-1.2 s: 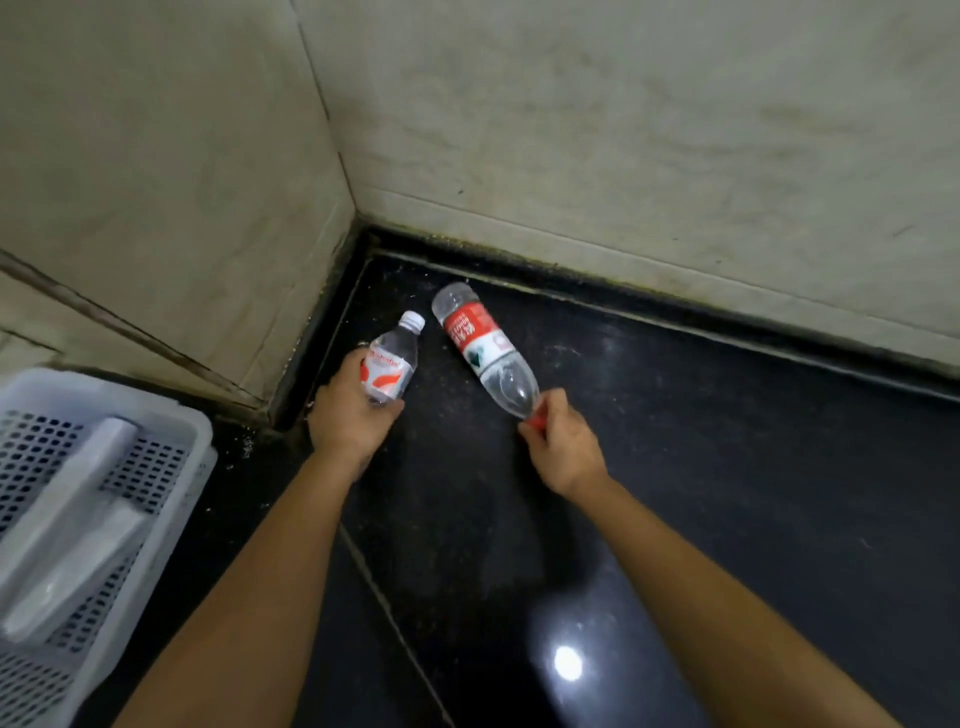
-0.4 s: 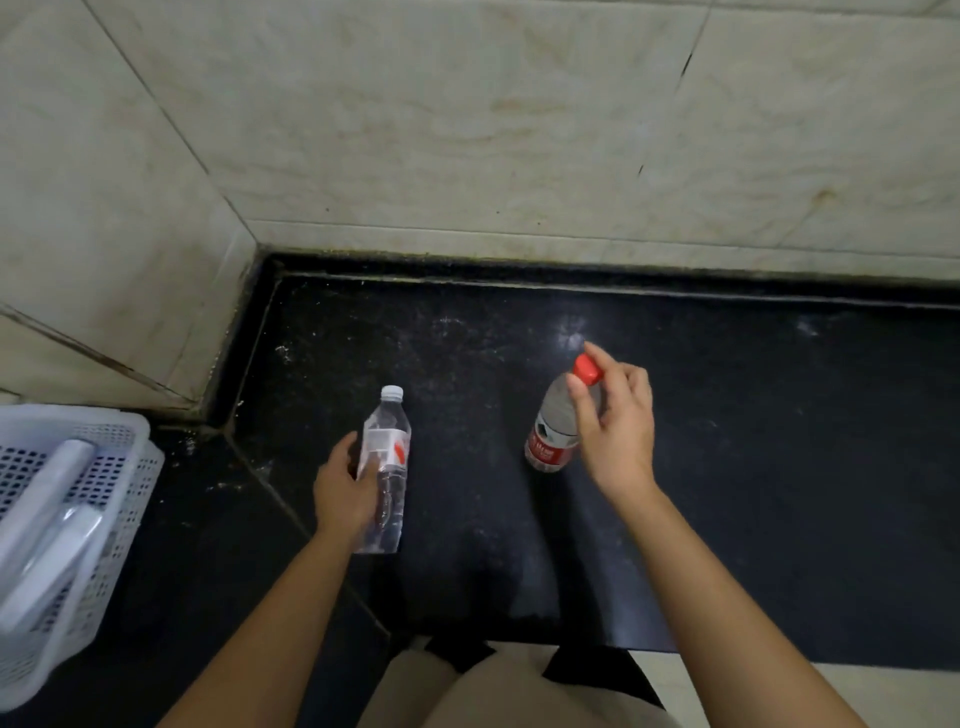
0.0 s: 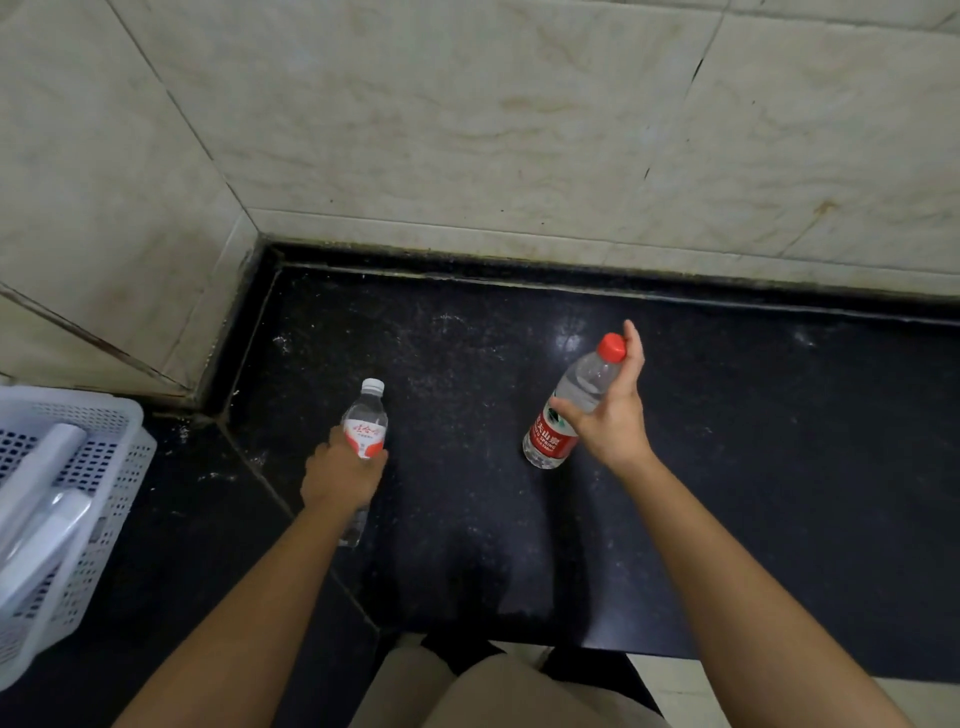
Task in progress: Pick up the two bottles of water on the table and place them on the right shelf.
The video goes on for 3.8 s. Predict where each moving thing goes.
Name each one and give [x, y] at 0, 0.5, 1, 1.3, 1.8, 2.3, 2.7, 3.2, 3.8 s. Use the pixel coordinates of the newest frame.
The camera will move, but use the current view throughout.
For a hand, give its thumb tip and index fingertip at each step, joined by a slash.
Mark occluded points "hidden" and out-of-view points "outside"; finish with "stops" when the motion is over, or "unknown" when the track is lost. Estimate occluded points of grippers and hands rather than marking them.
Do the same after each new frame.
white-capped water bottle: [360, 459] [379, 433] [625, 331] outside hidden outside outside outside outside
red-capped water bottle: [570, 405] [571, 412] [785, 418] outside hidden hidden hidden outside outside
left hand: [387, 449]/[346, 440] [404, 423]/[371, 408] [660, 328]/[633, 294] outside unknown
right hand: [553, 405]/[621, 324] [552, 418]/[600, 361] [795, 400]/[908, 331] outside unknown

